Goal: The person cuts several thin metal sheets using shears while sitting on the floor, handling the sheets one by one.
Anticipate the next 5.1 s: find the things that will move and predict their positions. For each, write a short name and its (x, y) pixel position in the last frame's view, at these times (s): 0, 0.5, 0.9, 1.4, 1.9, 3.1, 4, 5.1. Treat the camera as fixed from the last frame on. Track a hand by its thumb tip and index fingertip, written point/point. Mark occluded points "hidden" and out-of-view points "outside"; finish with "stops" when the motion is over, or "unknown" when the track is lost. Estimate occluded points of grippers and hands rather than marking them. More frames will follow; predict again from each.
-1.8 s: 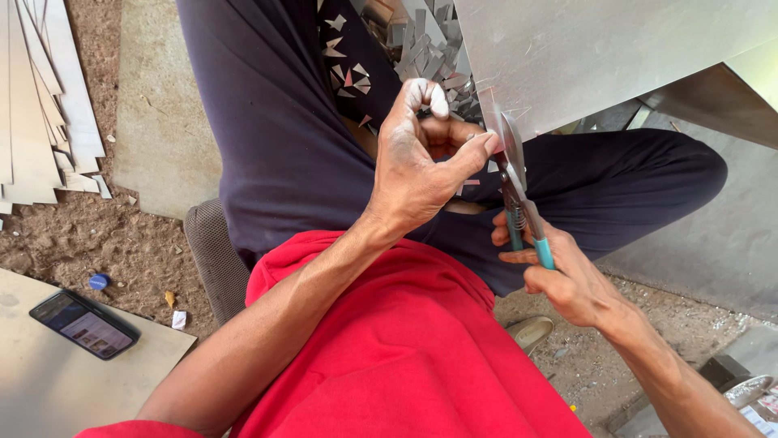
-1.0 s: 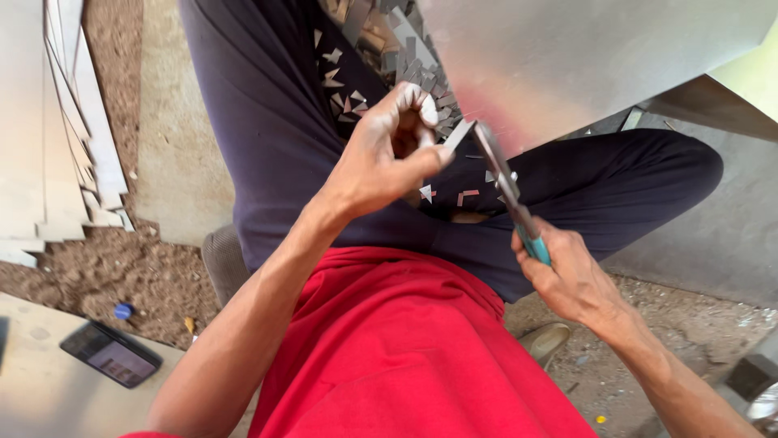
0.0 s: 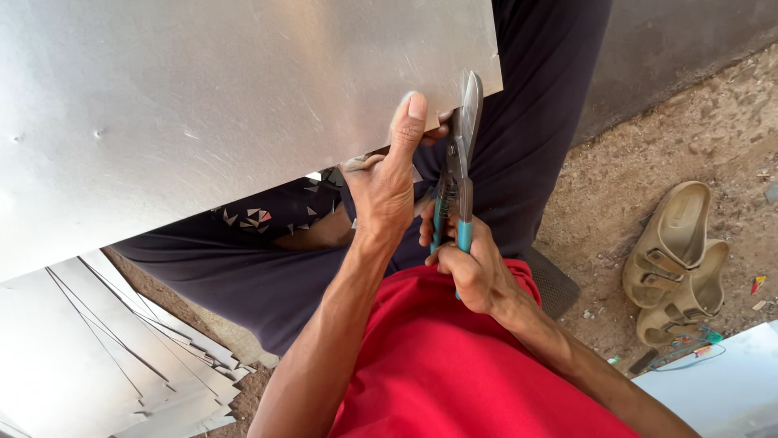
metal shears with teal handles: (459, 176) (457, 187) (451, 174) (455, 166) (513, 189) (463, 153) (408, 196) (437, 202)
thin rectangular metal sheet: (231, 103) (226, 102) (207, 121) (215, 128) (260, 131) (266, 133) (226, 77) (214, 174)
left hand: (416, 109)/(423, 106) (405, 101)/(408, 94) (403, 117)/(394, 113) (400, 114)/(394, 113) (310, 162)/(286, 141) (351, 208)/(320, 180) (223, 187)/(242, 200) (289, 169)/(338, 178)
right hand: (449, 256)/(423, 222) (451, 265)/(426, 245) (461, 260)/(434, 223) (470, 245)/(457, 243) (546, 255)/(521, 231) (522, 191)/(531, 187) (453, 267)/(429, 250) (462, 280)/(440, 248)

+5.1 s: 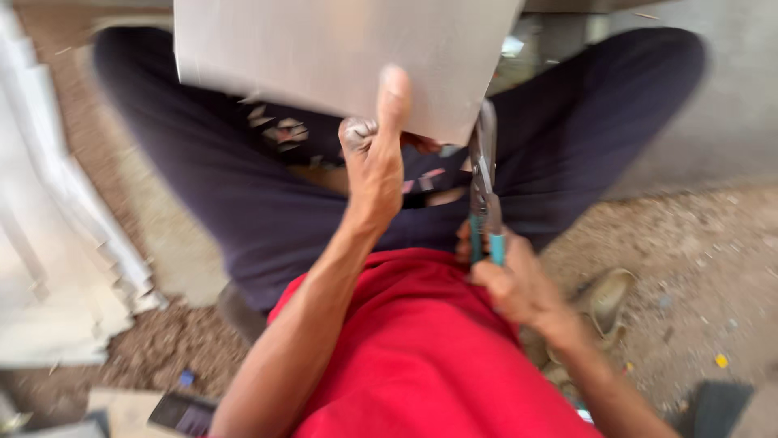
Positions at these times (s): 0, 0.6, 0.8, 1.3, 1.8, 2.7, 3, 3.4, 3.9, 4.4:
metal shears with teal handles: (484, 195) (487, 177) (487, 173) (513, 204) (508, 192) (470, 207) (428, 144) (431, 134) (568, 201) (440, 191)
thin rectangular metal sheet: (340, 55) (356, 72) (348, 67) (320, 60) (431, 58) (330, 46) outside outside (448, 4) (503, 25)
left hand: (398, 93)/(426, 127) (461, 116)/(465, 107) (449, 94)/(450, 88) (463, 128)/(461, 119) (511, 115)/(508, 104) (324, 75)/(338, 70) (318, 127)/(271, 77) (321, 124)/(275, 71) (464, 132)/(441, 105) (363, 130)/(356, 110)
right hand: (482, 270)/(462, 238) (471, 257)/(458, 236) (476, 228)/(471, 228) (496, 263)/(490, 260) (474, 260)/(457, 233) (489, 273)/(464, 241) (475, 216)/(438, 186) (480, 194)/(466, 186) (576, 269)/(560, 264) (465, 269)/(439, 237)

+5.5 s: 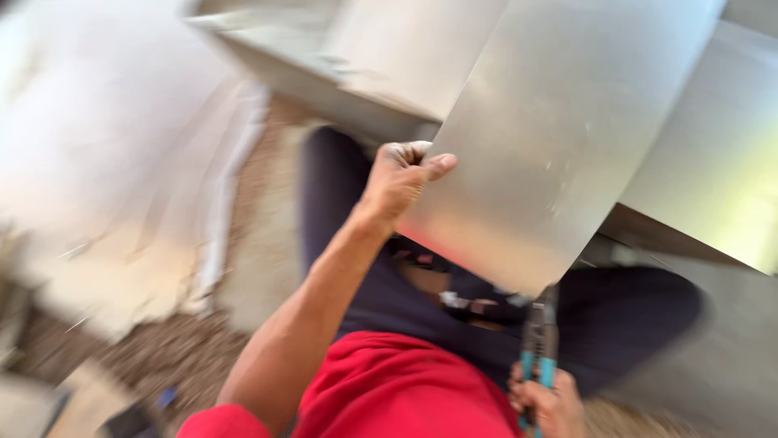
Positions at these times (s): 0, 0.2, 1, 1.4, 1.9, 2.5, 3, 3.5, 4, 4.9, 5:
metal shears with teal handles: (540, 350) (462, 296) (485, 296) (495, 323) (494, 317) (516, 337) (515, 341) (518, 337) (503, 314) (509, 292) (510, 291)
thin rectangular metal sheet: (553, 122) (364, 124) (224, 201) stops
thin rectangular metal sheet: (717, 152) (717, 152) (581, 94) (599, 171) (569, 211) (461, 199) (446, 222) (441, 231) (467, 212) (534, 198) (535, 200)
left hand: (454, 154)/(449, 169) (252, 167)/(249, 176) (391, 73)/(391, 52) (463, 238)/(457, 233) (468, 255)/(471, 241) (477, 241)/(475, 261) (523, 278)/(520, 273) (523, 278)/(521, 273) (474, 224)/(471, 223) (453, 251)/(442, 217) (453, 253)/(443, 218)
right hand: (524, 388)/(516, 377) (456, 347)/(452, 340) (474, 361)/(465, 354) (488, 388)/(476, 369) (487, 382)/(478, 360) (501, 396)/(486, 362) (477, 403)/(478, 351) (482, 381)/(475, 371) (512, 363)/(511, 356) (532, 356)/(510, 325) (538, 354)/(518, 333)

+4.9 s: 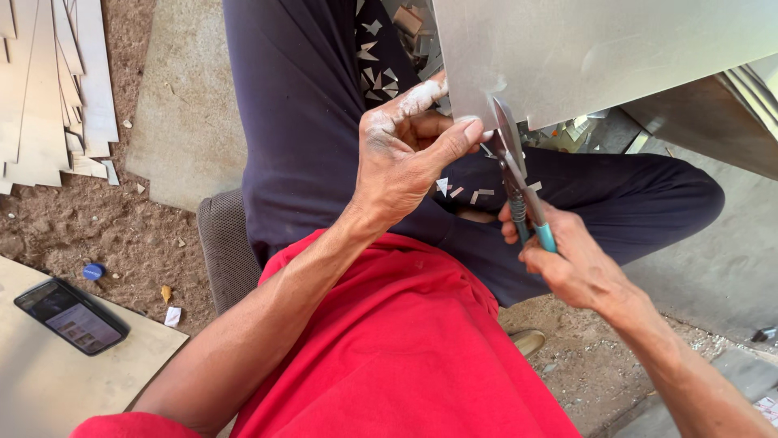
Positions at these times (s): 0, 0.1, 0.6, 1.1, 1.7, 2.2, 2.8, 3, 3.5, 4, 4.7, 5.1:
metal shears with teal handles: (517, 180) (518, 178) (520, 219) (527, 199) (510, 257) (555, 265) (532, 229) (535, 223) (529, 231) (519, 240) (460, 188) (478, 245)
thin rectangular metal sheet: (583, 51) (583, 53) (603, 74) (585, 90) (572, 62) (558, 5) (536, 68) (520, 74) (522, 88) (568, 92) (607, 86) outside
left hand: (472, 127)/(463, 68) (471, 130)/(463, 70) (521, 142)/(521, 97) (515, 148)/(515, 112) (491, 118)/(504, 91) (531, 82)/(544, 71) (572, 159)/(571, 158) (565, 161)/(564, 167) (567, 159)/(566, 150) (450, 97)/(445, 90) (444, 116)/(426, 95) (653, 122)/(596, 147)
right hand: (528, 255)/(507, 217) (534, 253)/(513, 226) (499, 291)/(487, 241) (503, 266)/(494, 254) (484, 316)/(472, 303) (503, 301)/(500, 285) (496, 289)/(484, 249) (499, 285)/(489, 252) (491, 288)/(484, 265) (493, 300)/(482, 276) (473, 256)/(469, 255) (470, 277)/(468, 275)

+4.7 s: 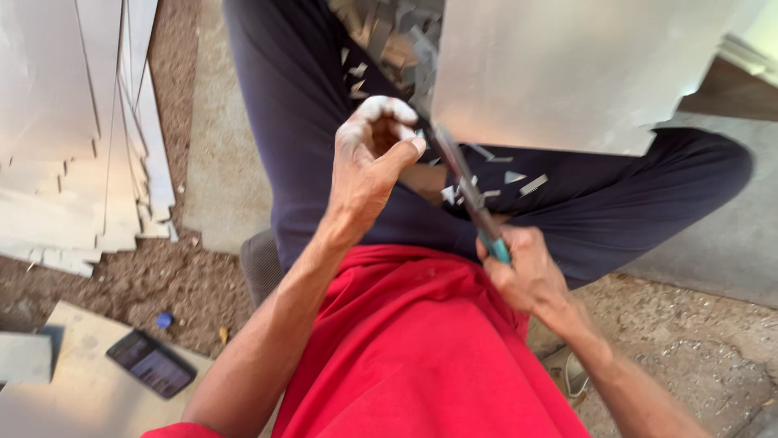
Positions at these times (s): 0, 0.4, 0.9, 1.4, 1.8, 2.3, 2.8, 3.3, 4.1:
metal shears with teal handles: (470, 195) (503, 248) (503, 218) (463, 157) (496, 178) (544, 250) (509, 184) (512, 185) (551, 220)
thin rectangular metal sheet: (571, 71) outside outside outside (527, 9) (581, 57) (577, 74) (580, 86) (495, 49)
left hand: (430, 129)/(412, 115) (634, 93)/(590, 129) (405, 107)/(417, 116) (368, 121)/(341, 111) (368, 70)/(368, 78) (550, 105)/(559, 107) (456, 107)/(461, 107) (464, 13)/(450, 49) (587, 126)/(574, 122)
right hand: (495, 258)/(492, 258) (501, 282)/(499, 281) (520, 270)/(507, 258) (511, 219)/(484, 197) (546, 222)/(545, 227) (547, 305)/(537, 302) (521, 254)/(503, 232) (537, 240)/(531, 238) (515, 284)/(503, 266)

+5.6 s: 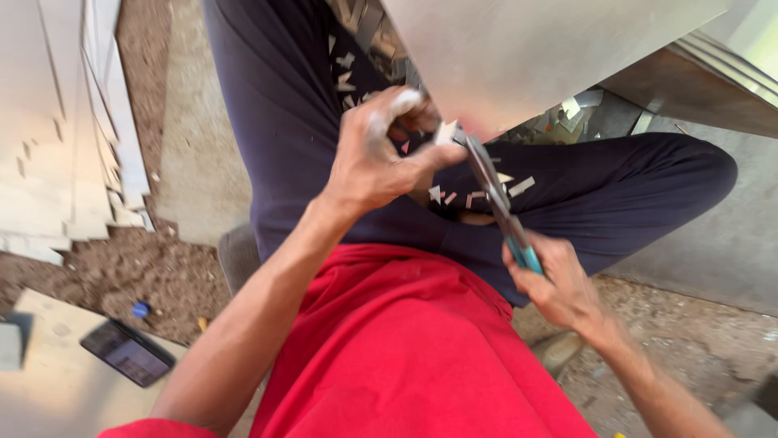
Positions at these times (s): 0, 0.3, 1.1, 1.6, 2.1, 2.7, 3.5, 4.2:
metal shears with teal handles: (498, 204) (532, 241) (552, 229) (523, 250) (514, 180) (464, 176) (476, 180) (481, 185)
thin rectangular metal sheet: (529, 51) (496, 50) outside outside outside outside outside outside
left hand: (451, 153)/(432, 129) (463, 112)/(455, 121) (609, 175)/(601, 175) (564, 174)/(554, 165) outside outside unknown
right hand: (522, 272)/(516, 263) (504, 291)/(496, 286) (502, 268)/(494, 259) (500, 297)/(493, 290) (485, 251)/(472, 229) (446, 245)/(434, 230) (461, 250)/(449, 240) (468, 240)/(462, 236)

